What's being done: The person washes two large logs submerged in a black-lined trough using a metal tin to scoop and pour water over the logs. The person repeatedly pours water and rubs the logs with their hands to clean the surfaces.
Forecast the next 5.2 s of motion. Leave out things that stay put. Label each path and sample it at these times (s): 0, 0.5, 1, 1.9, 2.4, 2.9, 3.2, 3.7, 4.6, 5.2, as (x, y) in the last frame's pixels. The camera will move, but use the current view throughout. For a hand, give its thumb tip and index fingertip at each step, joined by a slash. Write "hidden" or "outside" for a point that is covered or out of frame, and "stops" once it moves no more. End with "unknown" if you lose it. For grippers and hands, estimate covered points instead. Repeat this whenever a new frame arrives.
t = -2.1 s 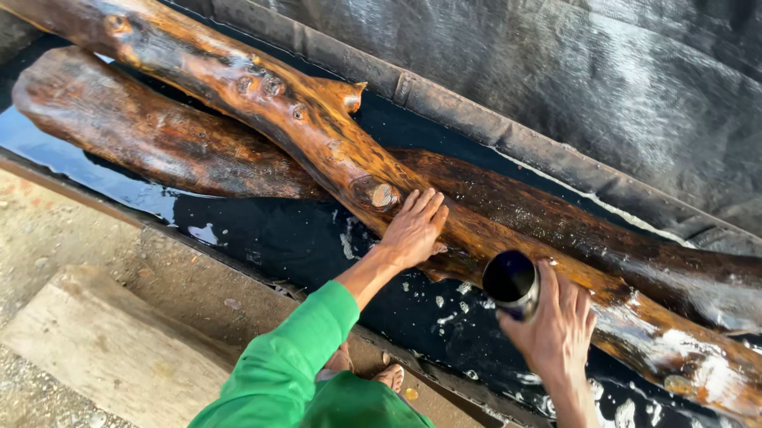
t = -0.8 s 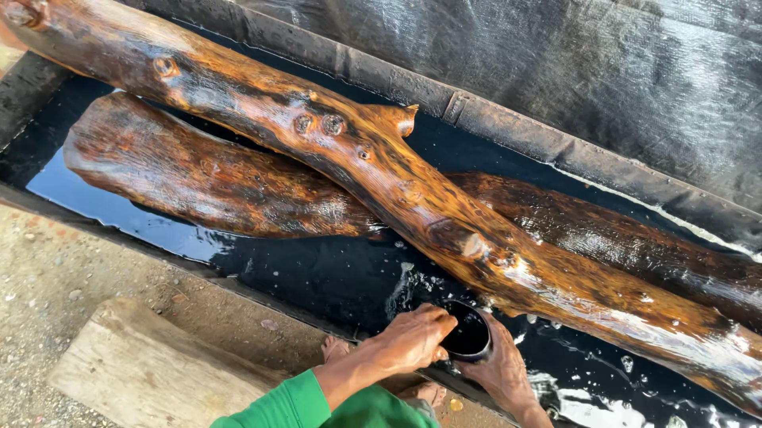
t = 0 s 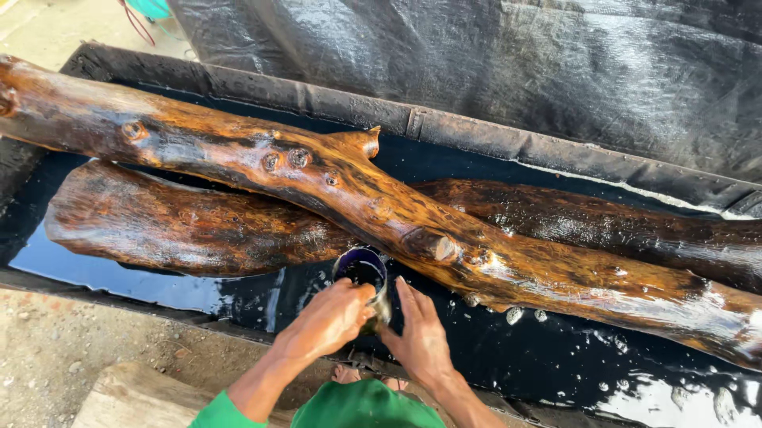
ribbed metal tin can: (363, 283) (379, 248) (376, 249) (396, 214) (392, 212) (347, 213) (327, 204) (291, 188) (382, 300) (353, 305)
left hand: (365, 317)/(360, 310) (392, 263)/(374, 252) (385, 261)/(376, 250) (376, 252)/(368, 245) (380, 260)/(372, 251) (376, 254)/(377, 244) (363, 244)/(365, 229) (329, 222)/(332, 207) (382, 286)/(369, 285) (352, 299)/(356, 291)
right hand: (383, 324)/(402, 278) (428, 195)/(433, 189) (415, 188)/(413, 189) (410, 196)/(409, 188) (416, 199)/(406, 189) (414, 202)/(400, 193) (414, 202)/(403, 196) (408, 201)/(404, 190) (426, 202)/(428, 191) (432, 200)/(435, 194)

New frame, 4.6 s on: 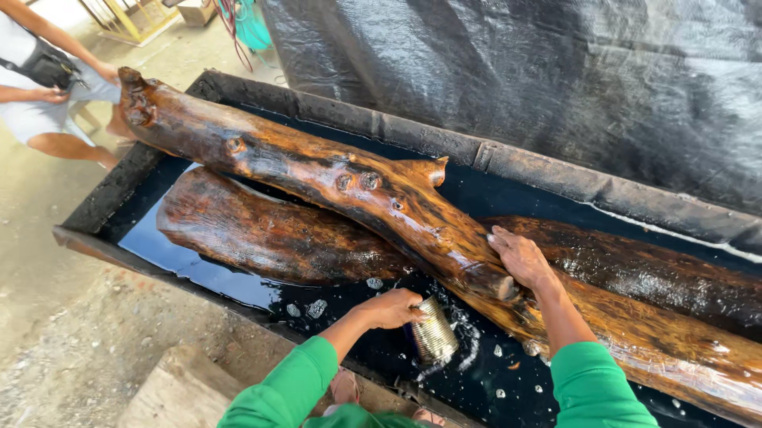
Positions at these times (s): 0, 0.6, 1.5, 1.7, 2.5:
ribbed metal tin can: (432, 332) (402, 331) (367, 238) (362, 243) (274, 165)
left hand: (434, 317)/(421, 314) (402, 326)/(407, 318) (389, 228)/(384, 224) (380, 232)/(370, 225) (316, 188)/(313, 180)
right hand: (490, 237)/(493, 226) (497, 237)/(501, 230) (428, 195)/(435, 189) (425, 199)/(436, 184) (422, 202)/(432, 190)

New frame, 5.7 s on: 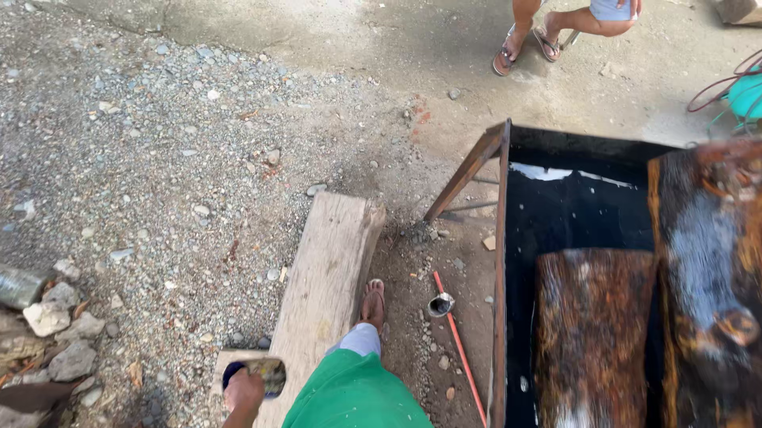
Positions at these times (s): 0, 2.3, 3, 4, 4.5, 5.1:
ribbed metal tin can: (256, 377) hidden (616, 130) outside (634, 244) (608, 256)
left hand: (262, 356)/(252, 360) (489, 102)/(486, 97) (603, 127)/(601, 121) outside (646, 260)/(641, 268) (606, 264)/(602, 274)
right hand: (679, 360)/(710, 352) (556, 173)/(587, 170) (538, 213)/(548, 227) (578, 203)/(556, 220) (577, 186)/(569, 200) (566, 172)/(552, 179)

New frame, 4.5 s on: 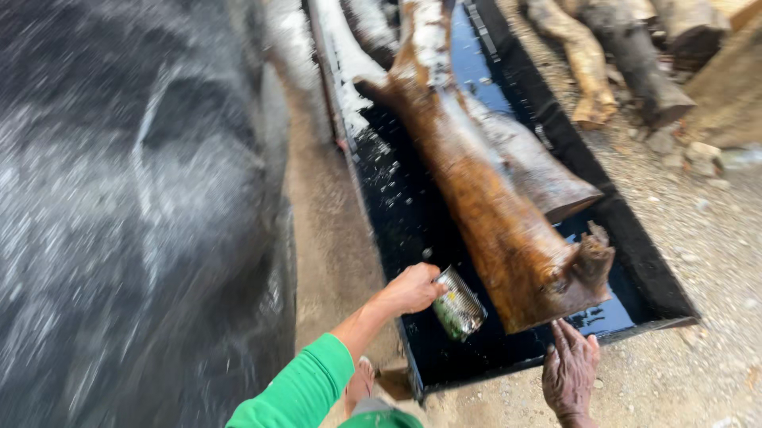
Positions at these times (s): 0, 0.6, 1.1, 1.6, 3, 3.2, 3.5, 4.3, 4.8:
ribbed metal tin can: (456, 304) (448, 303) (431, 272) (453, 257) (487, 267) (495, 274) (498, 280) (510, 286) (521, 298)
left hand: (448, 285)/(437, 286) (454, 288)/(445, 283) (415, 279)/(413, 276) (441, 255)/(440, 247) (515, 275)/(518, 272) (524, 281)/(528, 280) (531, 288)/(529, 285) (552, 304)/(551, 285) (568, 315)/(565, 294)
right hand: (547, 339)/(553, 311) (555, 364)/(570, 341) (550, 392)/(556, 387) (515, 393)/(520, 339) (544, 385)/(557, 367) (555, 380)/(556, 363) (580, 366)/(569, 346) (610, 344)/(595, 316) (605, 341)/(593, 318)

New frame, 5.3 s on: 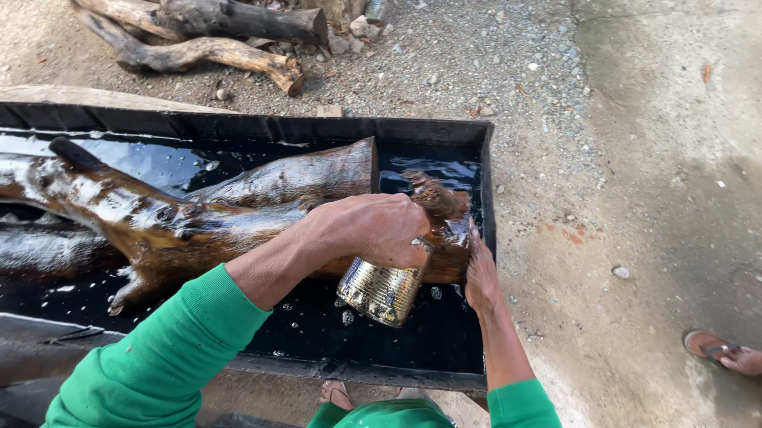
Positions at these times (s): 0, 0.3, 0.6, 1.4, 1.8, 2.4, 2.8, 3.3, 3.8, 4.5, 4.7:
ribbed metal tin can: (382, 285) (339, 280) (290, 286) (325, 325) (312, 322) (256, 320) (268, 292) (236, 301) (181, 295) (200, 292) (160, 304)
left hand: (412, 254)/(395, 245) (367, 249)/(352, 245) (315, 249)/(301, 248) (315, 297)/(317, 306) (304, 311)/(299, 314) (257, 321)/(249, 324) (277, 277)/(271, 276) (242, 273)/(241, 274) (193, 267)/(194, 266) (217, 263)/(215, 260) (174, 271)/(171, 269)
right hand: (473, 230)/(455, 214) (482, 256)/(467, 244) (487, 263)/(469, 244) (452, 284)/(420, 268) (430, 288)/(414, 282) (331, 276)/(346, 211) (326, 277)/(327, 207) (324, 281)/(320, 210) (306, 281)/(306, 214) stops

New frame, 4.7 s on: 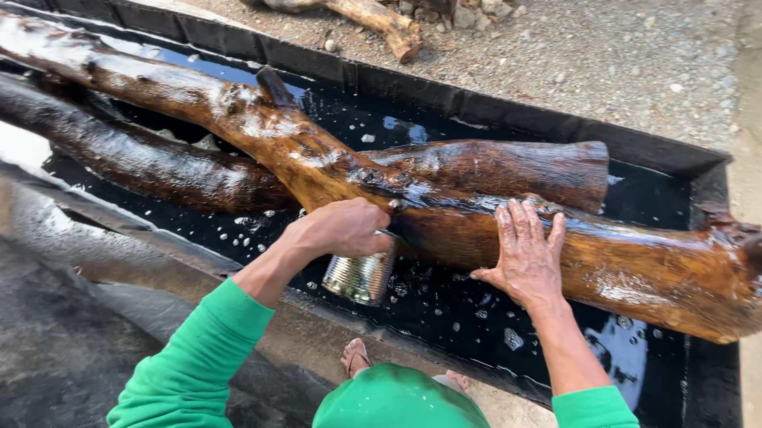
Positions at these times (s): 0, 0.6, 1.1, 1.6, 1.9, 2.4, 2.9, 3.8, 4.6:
ribbed metal tin can: (360, 270) (352, 279) (425, 298) (413, 299) (404, 291) (395, 285) (415, 165) (440, 161) (454, 131)
left hand: (384, 241)/(368, 235) (347, 252)/(340, 255) (411, 273)/(408, 282) (409, 287)/(399, 292) (408, 308)/(408, 304) (402, 288)/(391, 290) (416, 166)/(400, 160) (427, 162)/(421, 163) (485, 169)/(480, 161)
right hand: (475, 278)/(501, 208) (474, 278)/(502, 209) (475, 277)/(503, 207) (474, 276)/(502, 208) (474, 275)/(501, 206) (471, 275)/(500, 205) (466, 277)/(494, 203) (463, 286)/(491, 211) (461, 283)/(490, 211)

